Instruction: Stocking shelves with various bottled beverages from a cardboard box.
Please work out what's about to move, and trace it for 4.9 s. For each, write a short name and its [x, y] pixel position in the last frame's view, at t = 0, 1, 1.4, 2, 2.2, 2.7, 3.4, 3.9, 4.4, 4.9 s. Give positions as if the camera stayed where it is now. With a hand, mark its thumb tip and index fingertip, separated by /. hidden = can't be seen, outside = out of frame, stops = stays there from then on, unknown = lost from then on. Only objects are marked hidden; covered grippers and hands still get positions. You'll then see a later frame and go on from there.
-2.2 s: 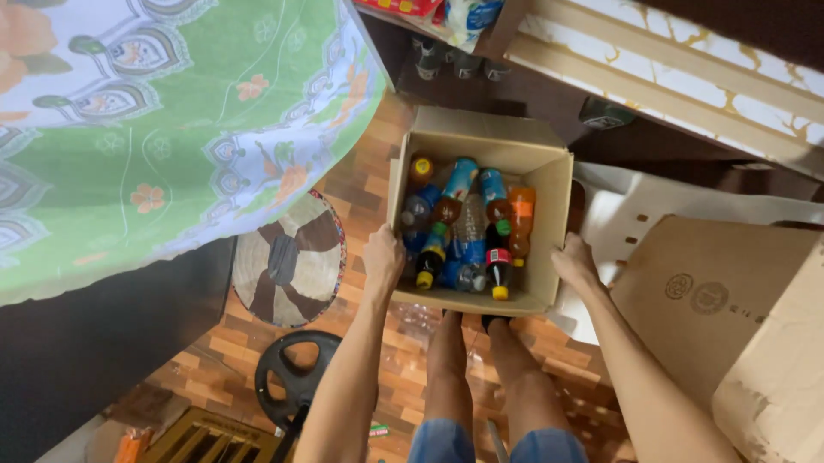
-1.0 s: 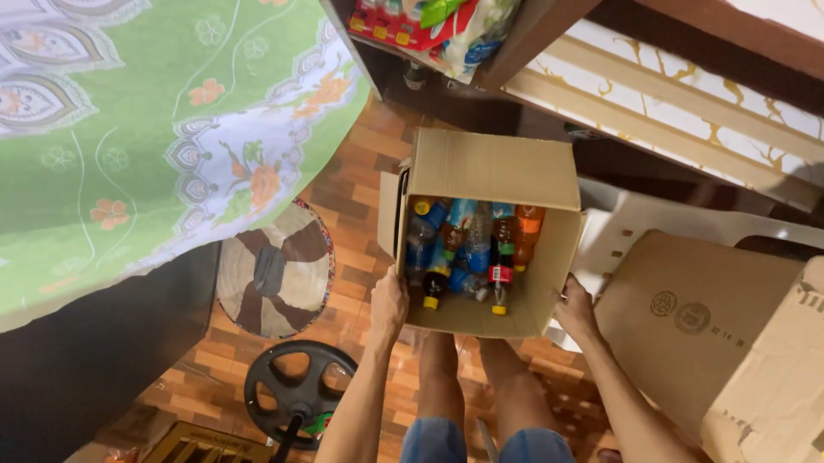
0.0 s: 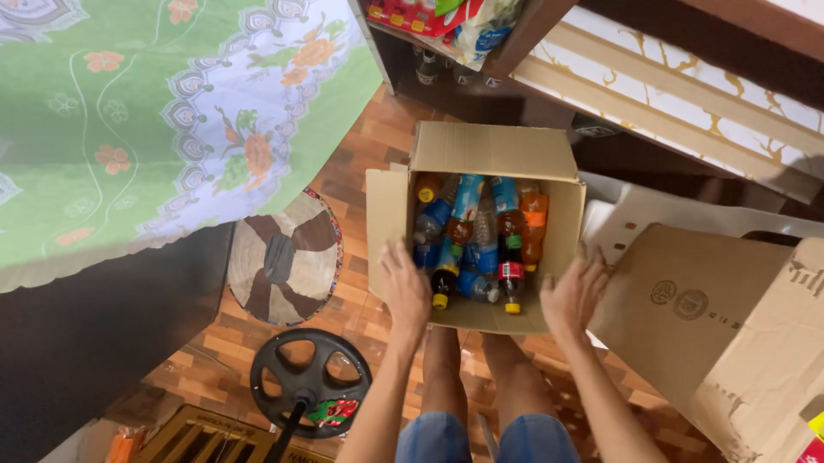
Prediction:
orange soda bottle with yellow cap: [532, 226] [532, 226] [532, 206] [550, 213] [550, 244] [553, 239] [541, 278] [529, 314] [510, 404] hidden
left hand: [414, 271]/[395, 236] [449, 287]/[455, 261] [505, 270]/[508, 248] [553, 217]/[550, 185] [558, 263]/[551, 239] [547, 261]/[546, 235] [545, 267]/[544, 257] [510, 330]/[508, 303] [493, 374]/[461, 332] outside
right hand: [549, 274]/[586, 243] [502, 295]/[514, 260] [531, 239]/[525, 242] [532, 241]/[521, 239] [549, 263]/[533, 251] [562, 244]/[540, 233] [551, 266]/[525, 257] [530, 301]/[517, 299] [512, 322]/[498, 325] outside

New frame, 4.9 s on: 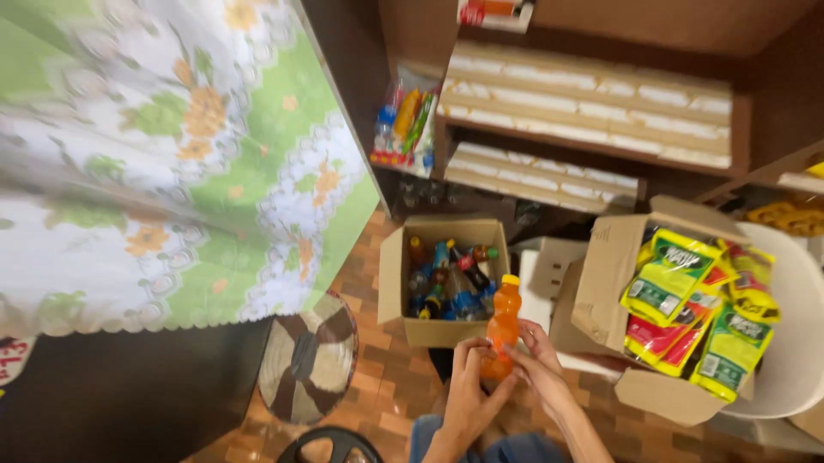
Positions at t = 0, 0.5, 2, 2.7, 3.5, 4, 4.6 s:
orange soda bottle with yellow cap: [502, 329] [584, 346] hidden hidden hidden hidden hidden
left hand: [513, 376]/[494, 349] [566, 384]/[548, 327] unknown
right hand: [510, 345]/[516, 321] [590, 386]/[600, 313] unknown

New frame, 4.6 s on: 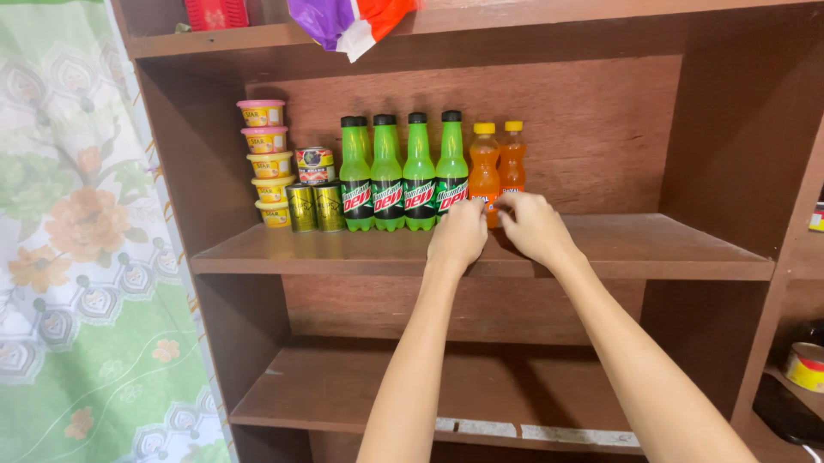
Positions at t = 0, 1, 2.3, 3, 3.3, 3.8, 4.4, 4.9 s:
left hand: [486, 219]/[485, 212] outside outside outside outside outside outside outside
right hand: [501, 218]/[496, 203] outside outside outside outside outside outside outside

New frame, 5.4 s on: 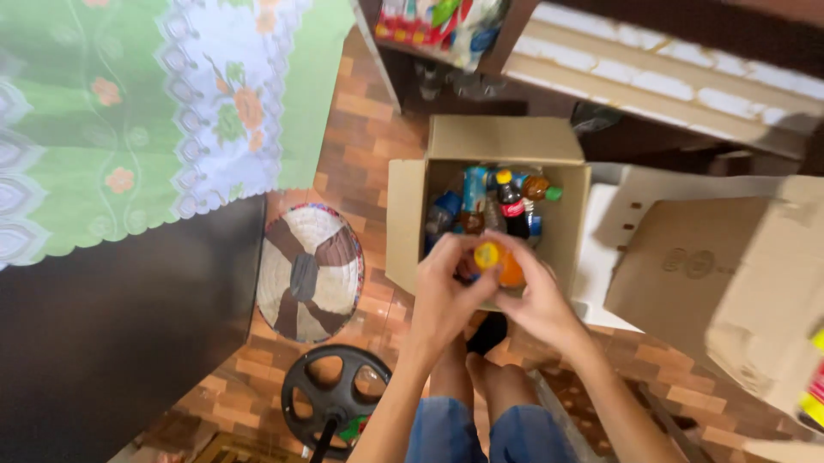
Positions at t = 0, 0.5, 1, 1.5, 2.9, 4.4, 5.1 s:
orange soda bottle with yellow cap: [497, 264] outside outside hidden hidden hidden hidden
left hand: [490, 266]/[481, 240] outside outside unknown
right hand: [487, 289]/[490, 229] outside outside outside unknown

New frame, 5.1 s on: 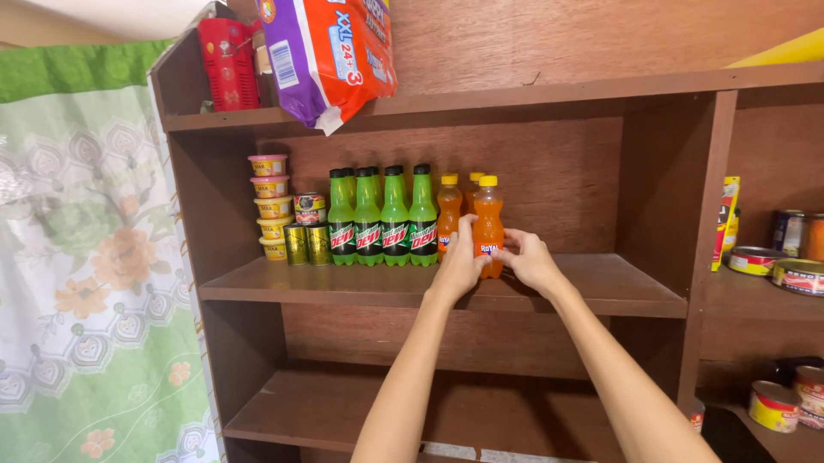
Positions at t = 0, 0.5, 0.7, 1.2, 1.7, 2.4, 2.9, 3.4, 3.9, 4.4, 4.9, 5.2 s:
left hand: [491, 259]/[475, 217] [482, 253]/[469, 211] [484, 260]/[475, 220] [485, 267]/[482, 240] [485, 271]/[483, 243] [484, 270]/[481, 243] [485, 271]/[480, 243] [480, 249]/[477, 250] [472, 305]/[473, 300] outside outside outside
right hand: [493, 254]/[494, 234] [489, 249]/[493, 229] [490, 252]/[503, 230] [490, 258]/[492, 245] [489, 261]/[490, 248] [490, 262]/[485, 245] [491, 261]/[484, 242] [488, 254]/[490, 252] [482, 311]/[487, 304] outside outside outside

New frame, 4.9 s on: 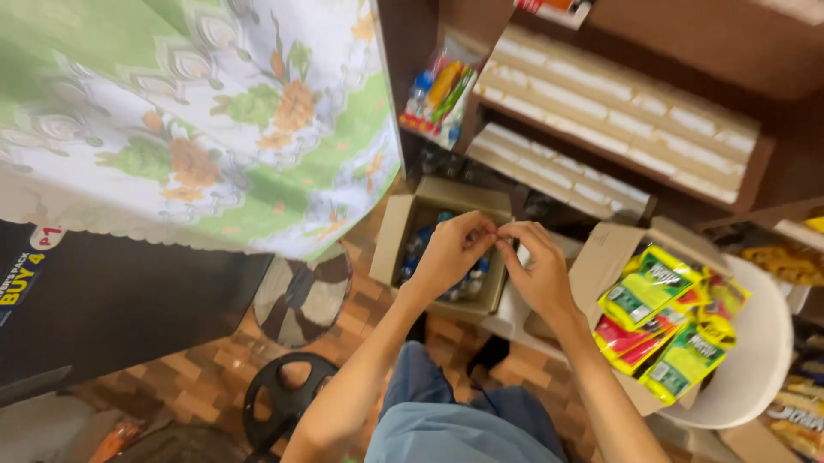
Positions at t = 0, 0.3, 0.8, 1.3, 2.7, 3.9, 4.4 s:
Nestea iced tea bottle with yellow cap: hidden [419, 262] [419, 262] [430, 251] [432, 318] [596, 332] [722, 335]
left hand: [492, 239]/[491, 234] [438, 259]/[437, 256] [424, 271]/[426, 265] [425, 269]/[426, 253] [413, 298]/[431, 277] [596, 392]/[594, 318] [758, 448]/[770, 363]
right hand: [501, 245]/[503, 235] [441, 265]/[443, 257] [433, 273]/[432, 263] [434, 271]/[435, 262] [419, 348]/[432, 304] [585, 386]/[632, 345] [697, 384]/[770, 357]

